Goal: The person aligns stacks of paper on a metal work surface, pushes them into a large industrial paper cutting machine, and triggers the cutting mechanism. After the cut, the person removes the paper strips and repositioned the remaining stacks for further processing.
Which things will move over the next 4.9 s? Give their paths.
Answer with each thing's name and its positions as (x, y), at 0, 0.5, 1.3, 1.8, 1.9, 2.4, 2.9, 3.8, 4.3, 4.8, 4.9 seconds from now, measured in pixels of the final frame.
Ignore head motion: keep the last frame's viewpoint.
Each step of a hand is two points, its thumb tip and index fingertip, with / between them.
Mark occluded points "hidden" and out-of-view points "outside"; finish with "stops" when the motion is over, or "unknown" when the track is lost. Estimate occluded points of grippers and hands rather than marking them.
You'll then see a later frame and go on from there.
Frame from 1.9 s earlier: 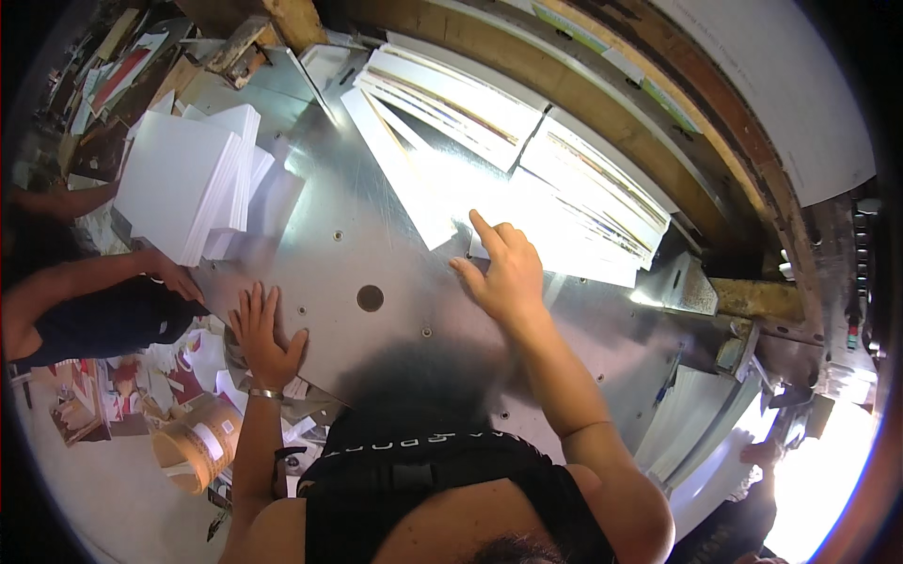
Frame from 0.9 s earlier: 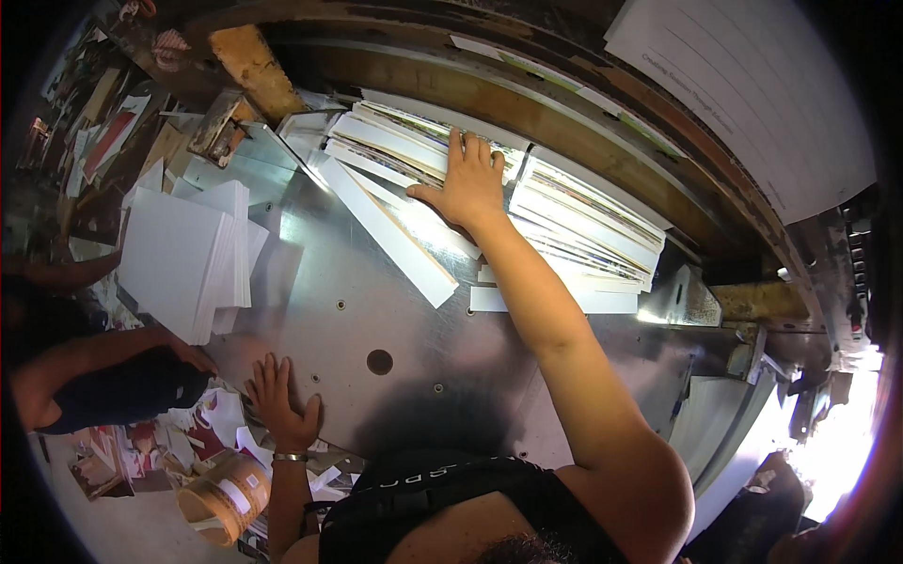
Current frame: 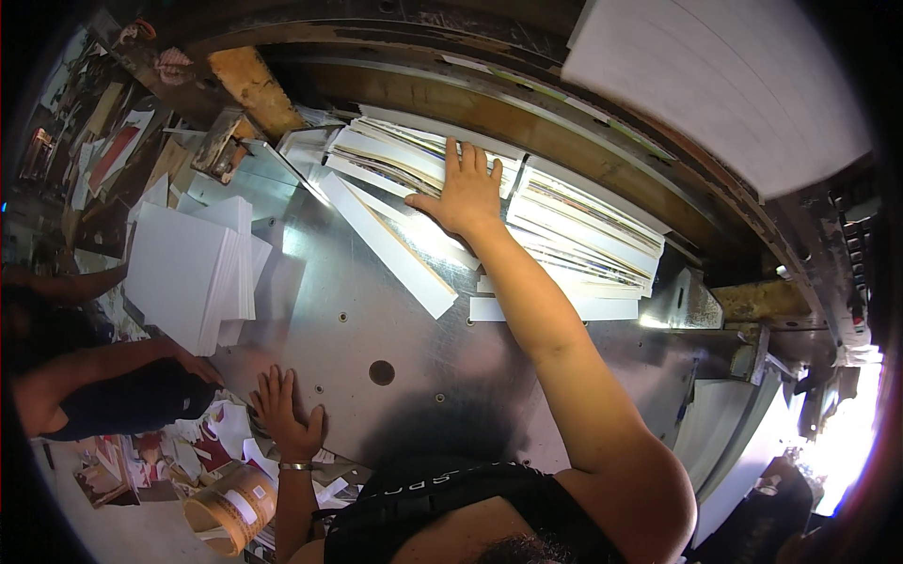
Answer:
pile of white paper strips: (418, 168) (418, 167) (416, 168) (416, 170) (417, 171) (398, 214) (377, 347) (401, 408) (412, 408) (331, 450) (314, 464)
pile of white paper strips: (587, 237) (587, 237) (587, 237) (587, 237) (587, 237) (587, 237) (587, 237) (572, 226) (548, 248) (354, 429) (328, 443)
left hand: (319, 407)/(289, 369) (319, 409)/(289, 370) (318, 408)/(288, 371) (317, 409)/(288, 371) (318, 409)/(289, 371) (327, 405)/(289, 365) (387, 378)/(388, 273) (399, 429)/(397, 359) (407, 434)/(381, 371) (374, 443)/(343, 419) (363, 449)/(351, 418)
right hand: (410, 196)/(458, 137) (409, 192)/(458, 134) (408, 190)/(453, 136) (406, 194)/(450, 139) (406, 196)/(450, 142) (398, 251)/(426, 171) (463, 388)/(461, 312) (528, 227)/(566, 179) (515, 245)/(554, 203) (404, 447)/(383, 382) (387, 460)/(352, 403)

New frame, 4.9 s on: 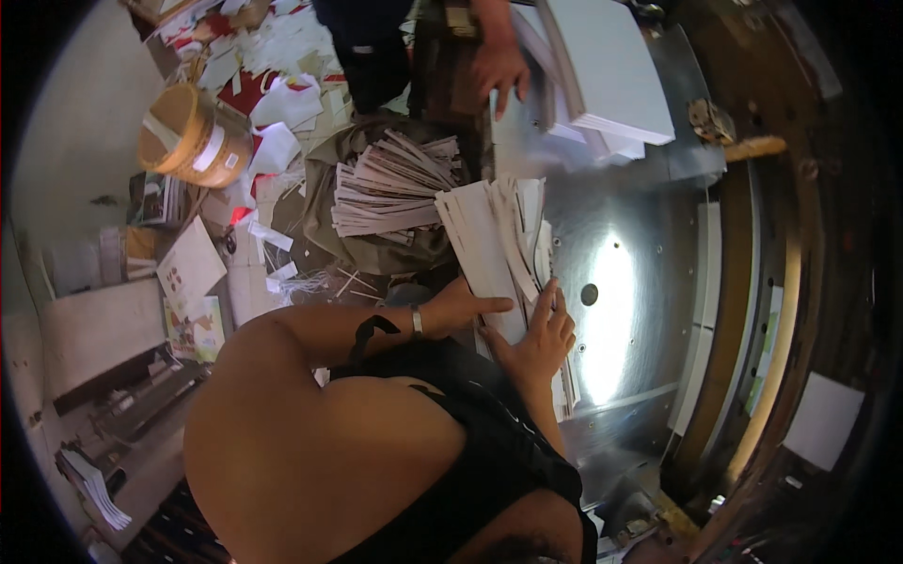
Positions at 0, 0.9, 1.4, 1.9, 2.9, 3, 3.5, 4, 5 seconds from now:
pile of white paper strips: (491, 265) (380, 184) (388, 187) stops
pile of white paper strips: (529, 275) (389, 178) (397, 191) stops
stack of white paper pads: (691, 381) (691, 381) (691, 381) (691, 381) (691, 381) (691, 381) (694, 380) (692, 392) (490, 442)
left hand: (506, 302)/(501, 268) (377, 173)/(382, 180) (387, 181)/(384, 192) (458, 221)/(461, 199) (682, 348)/(701, 328) (682, 348)/(699, 328) (684, 350)/(701, 326) (700, 337)/(706, 314) (520, 463)/(538, 465)
right hand: (489, 325)/(559, 279) (422, 303)/(460, 237) (545, 375)/(591, 367) (567, 447)/(595, 465) (652, 438)/(654, 450) (689, 435)/(676, 440) (688, 432)/(678, 429) (663, 429)/(663, 432) (437, 467)/(442, 461)

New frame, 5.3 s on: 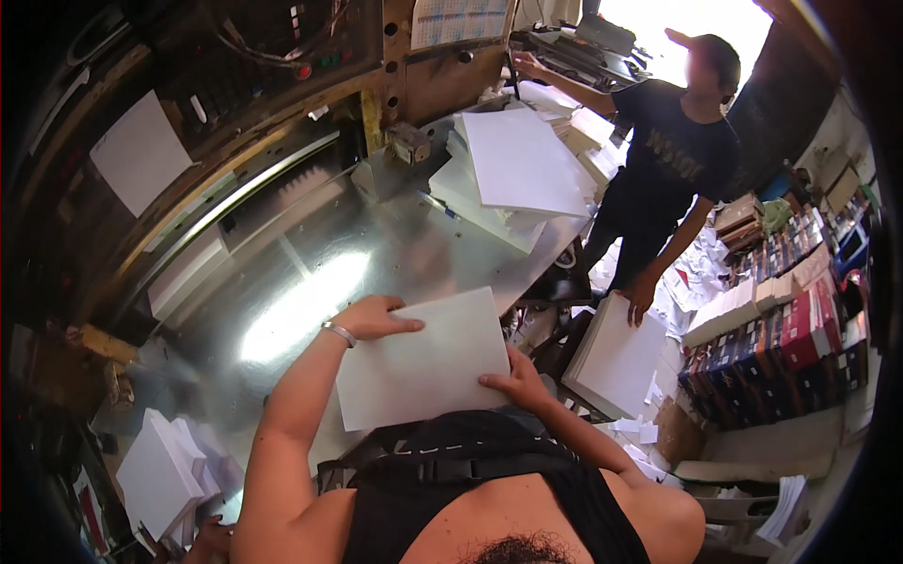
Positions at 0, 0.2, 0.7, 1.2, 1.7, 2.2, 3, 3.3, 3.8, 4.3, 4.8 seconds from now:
stack of white paper pads: (423, 358) (406, 350) (351, 384) (341, 387) (338, 386) (335, 365) (363, 353) (364, 328) (417, 331) (421, 327) (397, 325)
left hand: (418, 327)/(401, 309) (399, 354)/(365, 318) (363, 402)/(335, 360) (363, 403)/(342, 366) (362, 407)/(352, 388) (355, 411)/(347, 394) (300, 364)/(287, 361) (299, 319)/(279, 308) (363, 327)/(340, 313) (343, 326)/(340, 315) (334, 360)/(290, 326)
right hand: (480, 377)/(483, 350) (473, 379)/(471, 340) (447, 377)/(439, 365) (416, 368)/(400, 347) (392, 385)/(364, 364) (407, 293)/(383, 260) (452, 380)/(442, 368) (440, 340)/(442, 308) (494, 324)/(483, 330) (490, 327)/(492, 298) (469, 329)/(481, 283)

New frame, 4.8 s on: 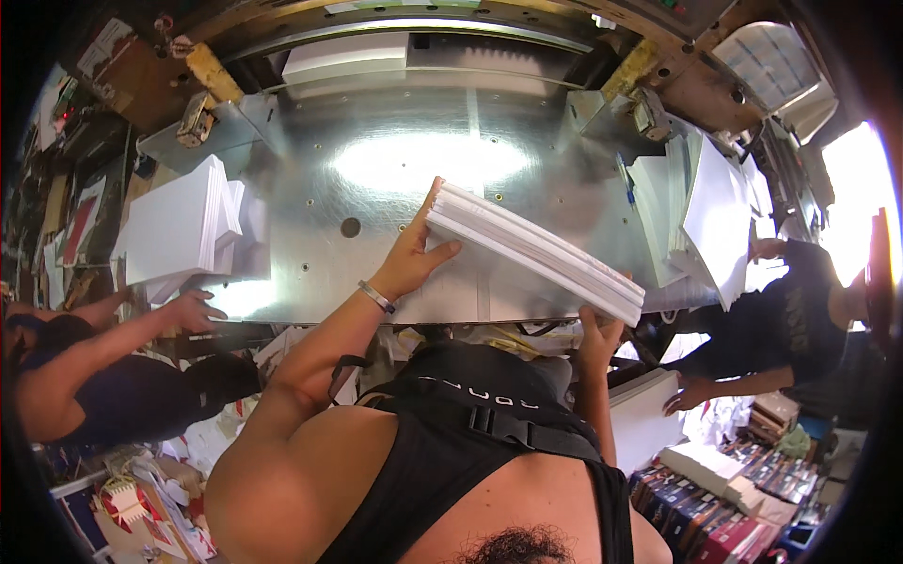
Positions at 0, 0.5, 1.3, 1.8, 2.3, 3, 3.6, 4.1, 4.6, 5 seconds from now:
stack of white paper pads: (533, 254) (535, 250) (283, 242) (164, 229) stops
stack of white paper pads: (346, 56) (346, 56) (346, 56) (346, 56) (346, 56) (359, 60) (358, 64) (389, 105) (440, 170) (473, 219)
left hand: (457, 239)/(438, 176) (448, 244)/(448, 210) (218, 287)/(217, 282) (130, 271)/(113, 289) (181, 304)/(169, 308) (312, 285)/(300, 270) (310, 284)/(299, 270) (309, 278)/(299, 266) (309, 274)/(299, 262) (375, 214)/(369, 189)
right hand: (580, 306)/(617, 278) (583, 300)/(590, 299) (384, 219)/(384, 204) (193, 185)/(211, 184) (343, 93)/(358, 100) (407, 44)/(421, 53) (401, 56)/(411, 61) (436, 128)/(464, 121) (502, 215)/(523, 201) (531, 278)/(552, 258)

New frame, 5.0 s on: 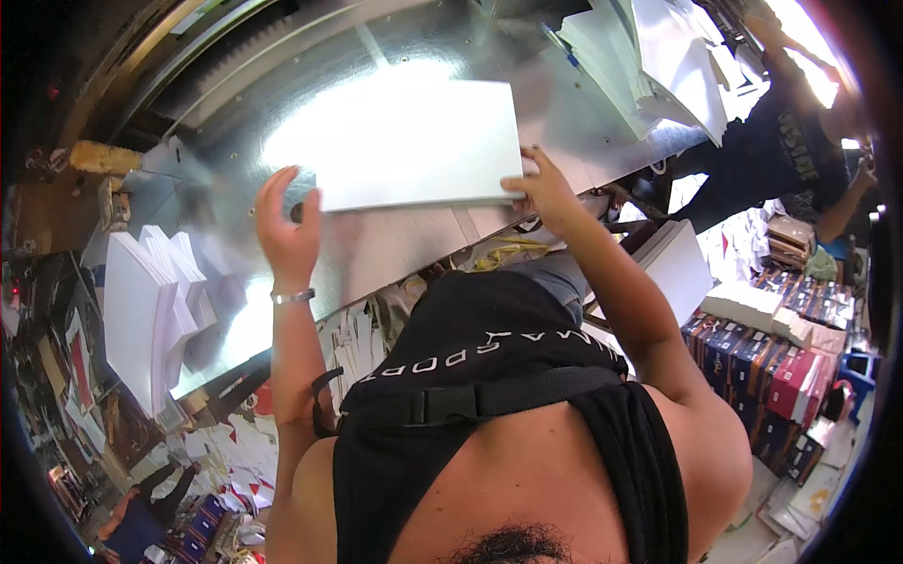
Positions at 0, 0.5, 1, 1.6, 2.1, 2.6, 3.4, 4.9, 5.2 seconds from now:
stack of white paper pads: (416, 145) (477, 204) (470, 202) (402, 203) (414, 183) (422, 199) (413, 191) (507, 150) (461, 157)
left hand: (313, 190)/(295, 169) (482, 153)/(465, 123) (471, 194)/(425, 141) (414, 230)/(402, 175) (403, 240)/(393, 206) (401, 238)/(392, 219) (335, 229)/(264, 207) (423, 141)/(408, 123) (372, 190)/(333, 148)
right hand: (503, 179)/(516, 149) (541, 260)/(540, 244) (542, 259)/(548, 219) (527, 201)/(511, 182) (475, 167)/(464, 116) (448, 199)/(427, 167) (517, 254)/(486, 215) (602, 182)/(608, 158) (566, 178)/(575, 146)

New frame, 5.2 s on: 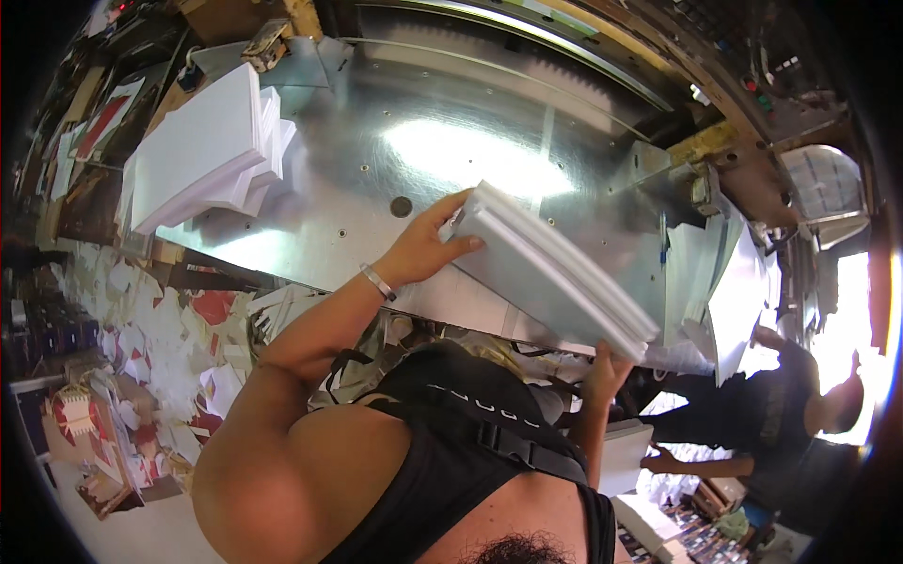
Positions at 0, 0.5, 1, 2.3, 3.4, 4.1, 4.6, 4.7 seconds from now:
stack of white paper pads: (553, 271) (551, 279) (548, 275) (177, 145) (231, 136) hidden hidden hidden
thick stack of white paper: (621, 455) (621, 455) (621, 455) (621, 455) (621, 455) (621, 455) (580, 458) (580, 457)
left hand: (483, 242)/(478, 186) (465, 258)/(465, 210) (459, 258)/(458, 219) (143, 159)/(101, 166) (216, 108)/(183, 89) (587, 417)/(583, 407) (563, 414)/(555, 432) (558, 416)/(550, 431)
right hand: (602, 338)/(624, 320) (583, 337)/(604, 319) (581, 336)/(591, 321) (234, 122)/(251, 128) (509, 317)/(520, 292) (584, 524)/(582, 519) (613, 476)/(600, 465) (613, 470)/(602, 459)

